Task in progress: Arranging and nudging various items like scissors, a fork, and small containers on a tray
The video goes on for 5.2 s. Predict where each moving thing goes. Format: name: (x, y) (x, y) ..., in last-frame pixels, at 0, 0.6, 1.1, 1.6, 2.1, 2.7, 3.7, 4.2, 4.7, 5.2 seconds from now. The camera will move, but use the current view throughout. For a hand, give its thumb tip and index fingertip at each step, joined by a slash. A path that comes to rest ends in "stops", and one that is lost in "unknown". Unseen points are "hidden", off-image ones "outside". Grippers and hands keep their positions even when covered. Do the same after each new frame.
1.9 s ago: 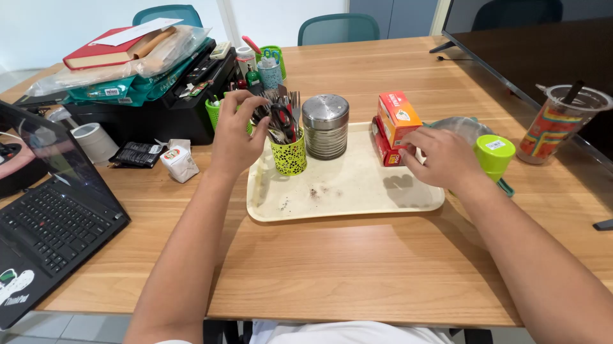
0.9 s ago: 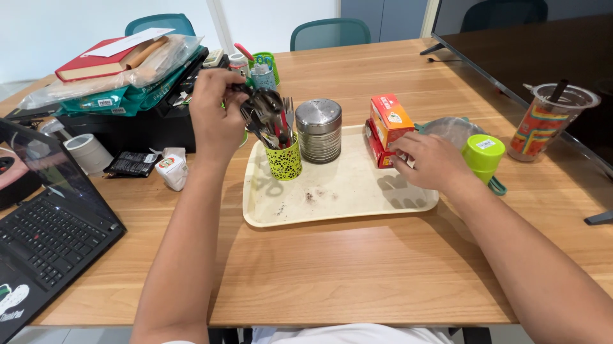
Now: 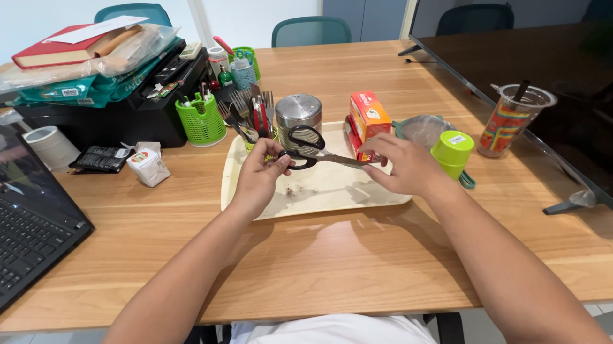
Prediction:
black-handled scissors: (321, 155) (313, 151) (317, 154) (318, 160) (319, 162) (316, 164) (317, 166) (319, 174) (320, 184) (319, 193)
left hand: (284, 157)/(284, 152) (274, 150)/(272, 145) (286, 163)/(284, 148) (289, 177)/(287, 154) (289, 182)/(286, 162) (282, 184)/(289, 152) (286, 183)/(290, 156) (288, 190)/(288, 167) (290, 198)/(287, 182) (291, 201)/(288, 188)
right hand: (367, 168)/(362, 152) (360, 169)/(358, 148) (366, 161)/(362, 149) (364, 156)/(362, 145) (366, 156)/(369, 142) (361, 160)/(364, 147) (363, 160)/(369, 153) (364, 168)/(369, 161) (364, 182)/(364, 174) (350, 194)/(347, 179)

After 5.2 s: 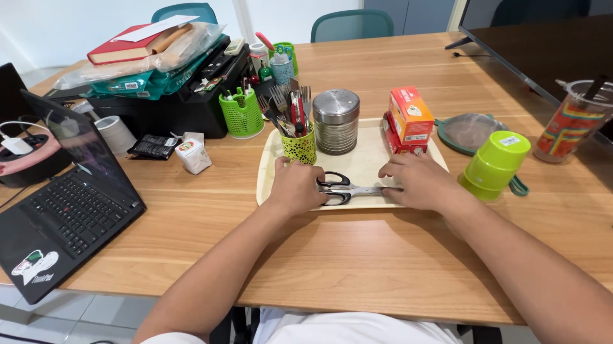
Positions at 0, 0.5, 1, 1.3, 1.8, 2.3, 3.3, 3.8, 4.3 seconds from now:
black-handled scissors: (351, 190) (353, 182) (357, 179) (359, 171) (359, 159) (360, 163) (360, 160) (368, 171) (366, 171)
left hand: (323, 196)/(321, 183) (325, 190)/(322, 177) (326, 187)/(326, 176) (324, 175)/(329, 169) (327, 158)/(327, 142) (326, 159)/(332, 148) (325, 163)/(333, 149) (312, 169)/(314, 155) (45, 214)/(21, 223)
right hand: (384, 192)/(382, 177) (384, 189)/(382, 180) (386, 183)/(389, 174) (388, 178)/(392, 168) (380, 175)/(386, 167) (379, 178)/(381, 166) (385, 171)/(383, 159) (394, 182)/(392, 170) (391, 181)/(390, 173)

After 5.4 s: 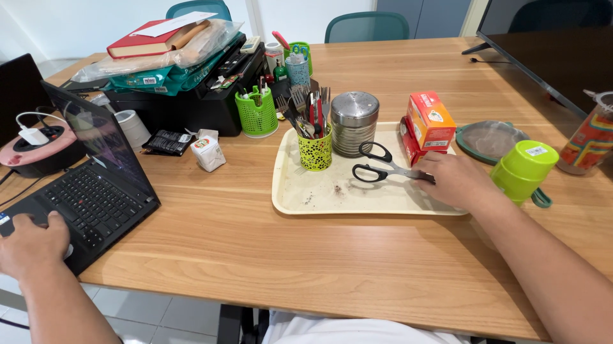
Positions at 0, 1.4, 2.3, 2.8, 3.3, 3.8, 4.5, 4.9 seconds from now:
black-handled scissors: (392, 168) (394, 168) (395, 168) (395, 168) (393, 166) (389, 167) (375, 166) (363, 154)
left hand: (51, 211)/(30, 220) (44, 216)/(25, 230) (46, 217)/(32, 231) (43, 213)/(22, 224) (276, 160)/(284, 153) (361, 180)/(366, 164) (347, 176)/(351, 156) (335, 161)/(335, 146)
right hand: (416, 182)/(418, 172) (418, 183)/(419, 171) (418, 183)/(420, 170) (419, 183)/(419, 170) (421, 181)/(419, 168) (415, 177)/(415, 164) (409, 171)/(406, 161) (419, 165)/(419, 145)

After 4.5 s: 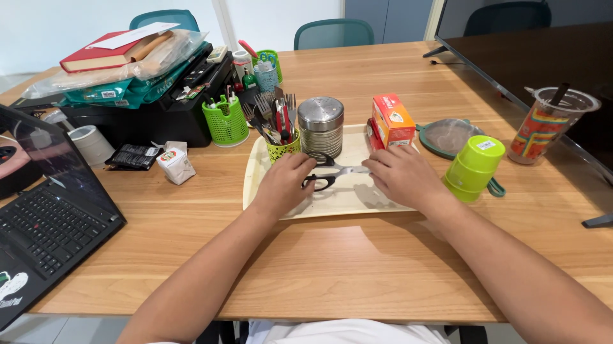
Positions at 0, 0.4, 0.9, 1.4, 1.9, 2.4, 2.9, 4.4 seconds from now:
black-handled scissors: (339, 171) (325, 160) (326, 163) (326, 163) (325, 163) (328, 184) stops
left hand: (314, 182)/(315, 163) (299, 168)/(298, 153) (300, 169)/(299, 156) (299, 172)/(301, 157) (299, 170)/(301, 156) (304, 193)/(309, 184) (303, 182)/(310, 170) (295, 147)/(298, 146)
right hand: (370, 174)/(367, 164) (379, 167)/(377, 148) (381, 158)/(380, 150) (382, 159)/(382, 152) (381, 160)/(381, 157) (381, 180)/(379, 175) (382, 179)/(380, 173) (368, 178)/(371, 168)

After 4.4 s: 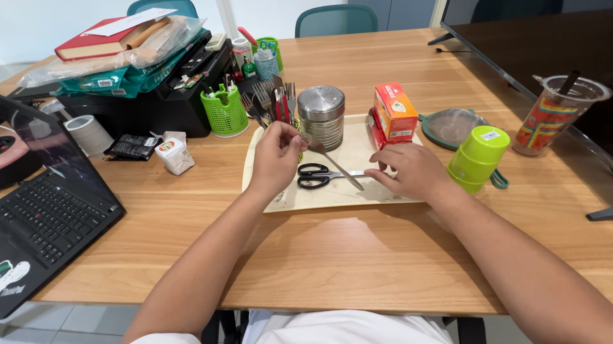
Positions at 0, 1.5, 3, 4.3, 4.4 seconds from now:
metal fork: (333, 162) (345, 153) (341, 158) (359, 152) (360, 150)
left hand: (295, 138)/(298, 137) (306, 168)/(306, 161) (306, 165)/(302, 167) (315, 188)/(318, 169) (313, 186)/(315, 175)
right hand: (369, 170)/(372, 160) (382, 149)/(382, 148) (376, 154)/(376, 151) (385, 157)/(388, 155) (386, 156)/(389, 154)

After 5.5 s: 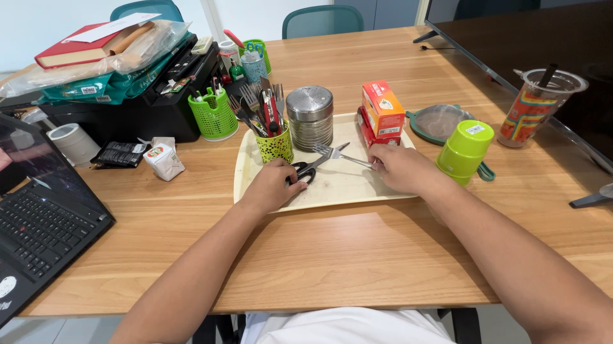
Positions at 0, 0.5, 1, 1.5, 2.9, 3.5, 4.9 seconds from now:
metal fork: (347, 158) (343, 165) (345, 170) stops
left hand: (302, 185)/(295, 184) (298, 190)/(295, 184) (298, 190)/(295, 183) (298, 189)/(295, 183) (274, 152)/(269, 147) (262, 154)/(263, 136) (268, 150)/(263, 118)
right hand: (376, 166)/(373, 166) (370, 172)/(361, 168) (368, 173)/(359, 171) (367, 174)/(361, 174) (599, 167)/(535, 142) (387, 147)/(385, 139) (370, 164)/(366, 153)

